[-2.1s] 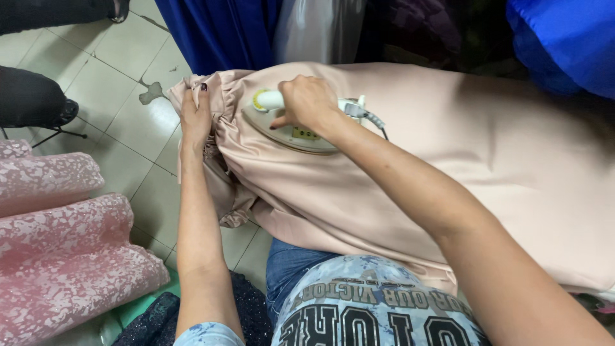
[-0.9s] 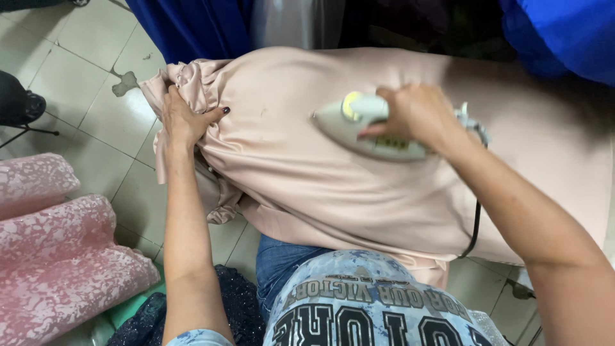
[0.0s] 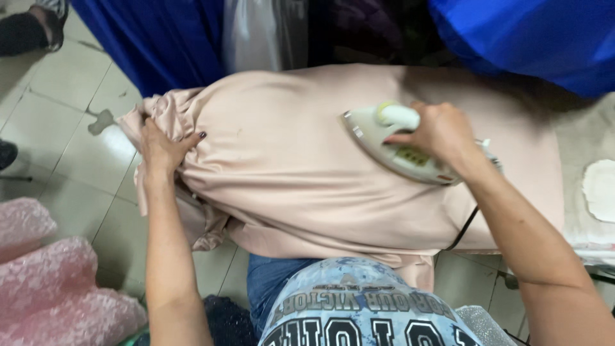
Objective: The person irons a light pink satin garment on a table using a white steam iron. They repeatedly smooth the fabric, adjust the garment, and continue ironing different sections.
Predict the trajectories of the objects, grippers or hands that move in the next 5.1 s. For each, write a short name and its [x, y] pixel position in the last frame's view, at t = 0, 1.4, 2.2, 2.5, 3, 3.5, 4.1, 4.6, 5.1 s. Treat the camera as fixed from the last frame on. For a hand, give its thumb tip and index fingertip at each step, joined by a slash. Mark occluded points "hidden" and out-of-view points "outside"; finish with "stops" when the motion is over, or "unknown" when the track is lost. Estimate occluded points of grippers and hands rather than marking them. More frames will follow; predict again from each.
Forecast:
white steam iron: [411, 144] [508, 110] [459, 151] [443, 97] [387, 203] [362, 119] [319, 177] [322, 147] [296, 153]
light pink satin garment: [346, 163] [335, 161] [341, 163] [340, 166] [340, 157] [346, 167] [353, 162] [358, 174] [349, 174]
left hand: [199, 137]/[157, 122] [195, 135]/[150, 125] [193, 136]/[150, 125] [195, 135]/[147, 123] [194, 138]/[153, 127] [193, 137]/[154, 127] [193, 135]/[154, 129] [166, 163]/[159, 145] [159, 124]/[151, 111]
right hand: [386, 145]/[413, 121] [492, 92]/[537, 96] [435, 145]/[472, 130] [420, 88]/[457, 61] [362, 223]/[388, 202] [332, 125]/[357, 99] [297, 195]/[308, 164] [296, 157]/[315, 127] [272, 168]/[285, 138]

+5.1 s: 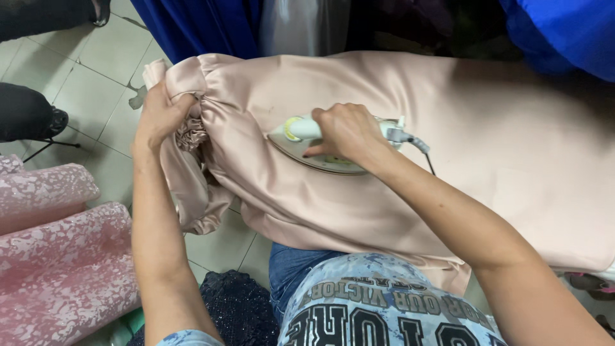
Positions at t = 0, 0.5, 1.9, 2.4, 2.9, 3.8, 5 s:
white steam iron: [332, 142] [276, 125] [276, 130] [275, 130] [275, 128] [284, 118] [518, 195]
light pink satin garment: [384, 168] [385, 162] [391, 162] [392, 163] [392, 163] [388, 163] [363, 156]
left hand: [200, 104]/[192, 90] [201, 100]/[193, 93] [192, 85]/[187, 88] [195, 90]/[184, 90] [195, 91]/[190, 92] [191, 93]/[189, 94] [227, 130]/[184, 106]
right hand: [307, 156]/[322, 126] [246, 139]/[260, 108] [242, 142]/[259, 112] [228, 132]/[257, 109] [230, 125]/[258, 106] [243, 118]/[268, 99] [503, 182]/[531, 175]

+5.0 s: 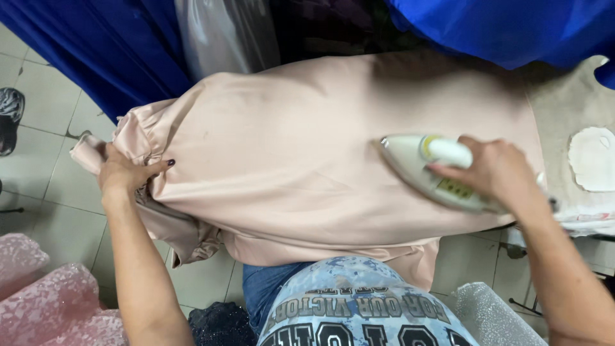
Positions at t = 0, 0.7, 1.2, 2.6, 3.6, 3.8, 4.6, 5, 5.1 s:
white steam iron: [450, 173] [385, 69] [357, 161] [301, 152] [255, 172] [237, 172] [203, 165] [249, 187] [243, 184]
light pink satin garment: [312, 161] [315, 163] [318, 163] [328, 172] [335, 164] [344, 166] [333, 161] stops
left hand: [166, 165]/[114, 150] [166, 164]/[114, 152] [166, 165]/[117, 153] [169, 166]/[120, 151] [169, 166]/[117, 147] [153, 153]/[113, 140] [134, 139]/[119, 140] [139, 139]/[127, 141] [136, 138]/[126, 141]
right hand: [433, 164]/[457, 152] [357, 44]/[390, 17] [328, 165]/[359, 150] [275, 163]/[294, 136] [223, 188]/[242, 161] [203, 187]/[222, 159] [164, 178]/[186, 152] [213, 199]/[235, 176] [207, 194]/[229, 171]

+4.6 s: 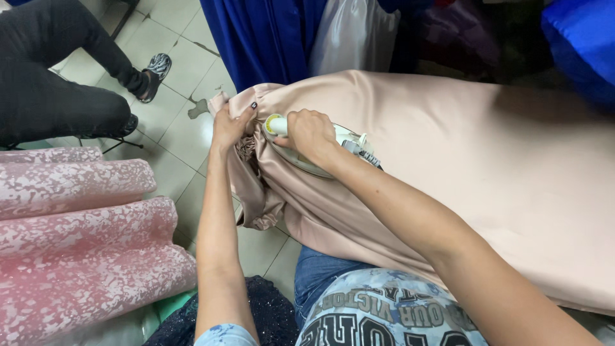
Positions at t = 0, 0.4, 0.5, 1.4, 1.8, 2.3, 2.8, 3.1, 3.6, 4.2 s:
white steam iron: [309, 144] [346, 174] [340, 170] [378, 163] [601, 190] [584, 243] [472, 154] [456, 173] [428, 146] [418, 183]
light pink satin garment: [423, 178] [423, 179] [423, 179] [420, 175] [391, 168] [401, 174] [408, 183] [412, 182] [413, 181] [429, 183]
left hand: [260, 109]/[247, 107] [264, 109]/[252, 110] [263, 108]/[252, 109] [252, 154]/[247, 121] [240, 145]/[238, 131] [236, 145]/[231, 133] [238, 128]/[235, 111] [258, 143]/[239, 123] [251, 152]/[227, 131] [245, 149]/[235, 141]
right hand: [276, 145]/[299, 129] [313, 174]/[336, 160] [308, 168]/[332, 154] [353, 157]/[378, 141] [584, 160]/outside [574, 231]/[608, 229] [443, 153]/[477, 138] [423, 172]/[458, 157] [401, 143]/[432, 131] [389, 181]/[412, 162]

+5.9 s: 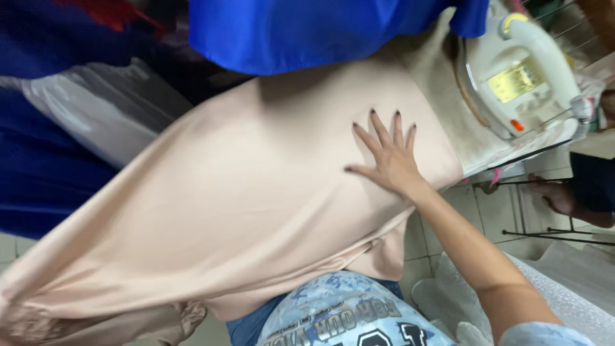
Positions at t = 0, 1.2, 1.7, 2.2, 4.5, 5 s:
white steam iron: [514, 77] [514, 77] [514, 77] [514, 77] [500, 63] [462, 148]

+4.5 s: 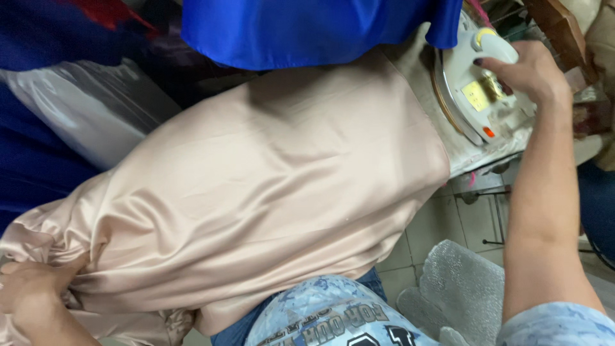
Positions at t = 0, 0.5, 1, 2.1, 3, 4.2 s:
white steam iron: [479, 85] [448, 162] [407, 69] [404, 64] [420, 84] [438, 96]
right hand: [481, 62]/[498, 77] [444, 144]/[468, 143] [393, 41]/[416, 17] [387, 41]/[420, 42] [406, 68]/[435, 41] [424, 77]/[455, 77]

